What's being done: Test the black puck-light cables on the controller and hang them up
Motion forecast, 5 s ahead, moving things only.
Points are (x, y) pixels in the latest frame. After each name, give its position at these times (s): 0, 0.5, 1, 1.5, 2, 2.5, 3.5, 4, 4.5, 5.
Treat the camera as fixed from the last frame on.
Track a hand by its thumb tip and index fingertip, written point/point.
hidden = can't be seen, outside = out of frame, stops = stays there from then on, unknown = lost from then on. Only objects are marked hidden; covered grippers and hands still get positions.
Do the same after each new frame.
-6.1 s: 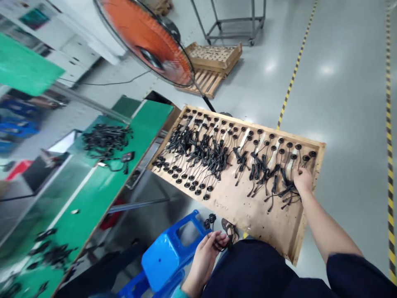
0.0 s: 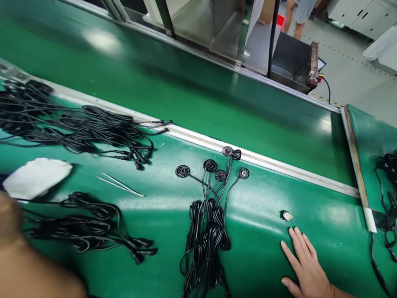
bunch of black puck-light cables: (207, 232) (207, 232) (207, 232) (207, 232) (207, 232) (207, 232) (207, 232) (207, 232) (203, 218) (159, 290)
right hand: (282, 275)/(280, 244) (281, 274)/(282, 249) outside/(297, 270) outside/(311, 283) outside/(311, 290) outside/(313, 292) (306, 233)/(307, 217) (306, 233)/(305, 216) (304, 238)/(300, 222) (303, 238)/(298, 223)

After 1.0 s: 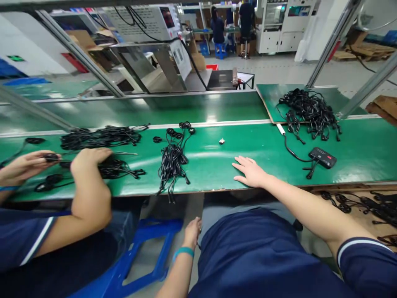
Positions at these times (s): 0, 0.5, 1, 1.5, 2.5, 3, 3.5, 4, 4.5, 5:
bunch of black puck-light cables: (173, 160) (173, 160) (173, 160) (173, 160) (173, 160) (173, 160) (171, 159) (131, 137) (149, 95) (241, 161)
left hand: (200, 209)/(199, 209) (209, 203)/(208, 199) (223, 162)/(220, 166) (219, 163)/(218, 166) (222, 171)/(222, 166) (191, 150)/(194, 145) (178, 136)/(173, 140) (96, 109)/(102, 112) (64, 17)/(93, 35) (214, 135)/(216, 134)
right hand: (234, 178)/(233, 165) (243, 179)/(243, 167) (245, 181)/(245, 171) (248, 178)/(245, 171) (235, 146)/(238, 140) (235, 145)/(238, 141) (236, 149)/(235, 145) (236, 150)/(235, 146) (227, 151)/(228, 136) (246, 168)/(242, 173)

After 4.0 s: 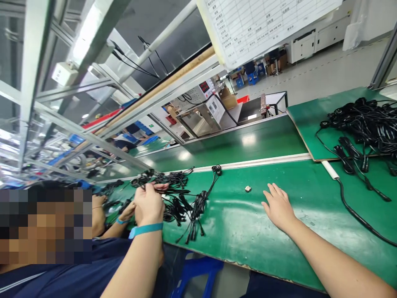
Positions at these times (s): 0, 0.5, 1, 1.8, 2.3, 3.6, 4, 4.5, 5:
bunch of black puck-light cables: (171, 199) (154, 204) (268, 234) (284, 216) (294, 214) hidden hidden hidden hidden
black puck-light cable: hidden hidden hidden hidden (286, 200) (288, 185) stops
black puck-light cable: hidden hidden hidden hidden hidden (295, 218) (309, 227) (314, 230) (305, 228)
black puck-light cable: hidden hidden hidden hidden hidden (305, 228) (314, 246) (318, 254) (317, 252)
left hand: (151, 183)/(155, 183) (98, 177)/(113, 179) (233, 195)/(234, 197) (231, 211)/(230, 206) (239, 189)/(239, 190) (243, 201)/(237, 204) (249, 221)/(247, 215) (243, 218)/(244, 214) (248, 196)/(246, 192)
right hand: (265, 201)/(264, 194) (248, 220)/(250, 193) (267, 274)/(268, 265) (305, 224)/(306, 224) (295, 207)/(296, 203) (299, 203)/(299, 201) (319, 255)/(316, 245) (324, 263)/(323, 261) (318, 223)/(313, 213)

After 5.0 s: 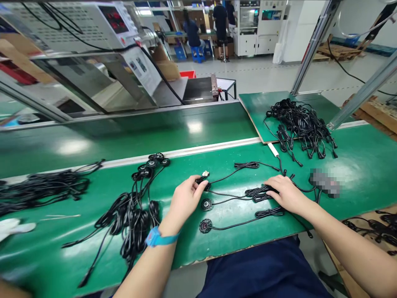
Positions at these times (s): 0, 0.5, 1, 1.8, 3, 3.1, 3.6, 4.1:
black puck-light cable: (256, 191) (245, 180) stops
black puck-light cable: (261, 198) (261, 198) (264, 196) (261, 198) (250, 197) stops
black puck-light cable: (269, 213) (269, 213) (269, 214) (263, 209) (241, 209) (241, 208) (250, 207) (243, 207)
left hand: (208, 183)/(203, 180) (186, 187)/(184, 186) (211, 231)/(209, 221) (205, 217)/(199, 205) (281, 195)/(281, 195) (284, 196)/(284, 197) (297, 199)/(300, 199) (302, 202)/(303, 197)
right hand: (269, 191)/(264, 185) (258, 183)/(255, 178) (275, 203)/(274, 197) (269, 192)/(266, 188) (306, 199)/(305, 198) (304, 201)/(301, 199) (310, 200)/(303, 197) (309, 203)/(302, 200)

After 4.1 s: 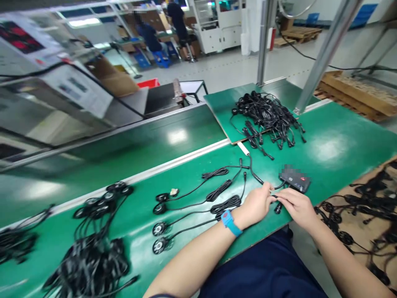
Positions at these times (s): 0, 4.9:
black puck-light cable: (221, 216) (233, 213)
small white square test piece: (174, 192) (151, 237)
left hand: (274, 198)/(275, 193) (148, 242)/(149, 240)

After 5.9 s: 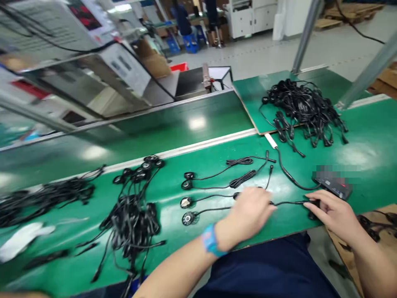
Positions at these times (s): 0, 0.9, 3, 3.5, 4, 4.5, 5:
black puck-light cable: (237, 196) (240, 197) (254, 191) stops
black puck-light cable: (239, 207) (251, 211) stops
small white square test piece: (185, 202) (185, 202) (192, 204) (191, 204) (190, 204) (193, 200) (188, 199)
left hand: (272, 210)/(270, 200) (278, 176)/(275, 178) (198, 211)/(193, 201) (195, 207)/(190, 200) (195, 208)/(190, 200) (189, 205)/(192, 202) (184, 201)/(188, 199)
right hand: (307, 205)/(305, 197) (305, 198)/(304, 198) (337, 205)/(342, 195) unknown

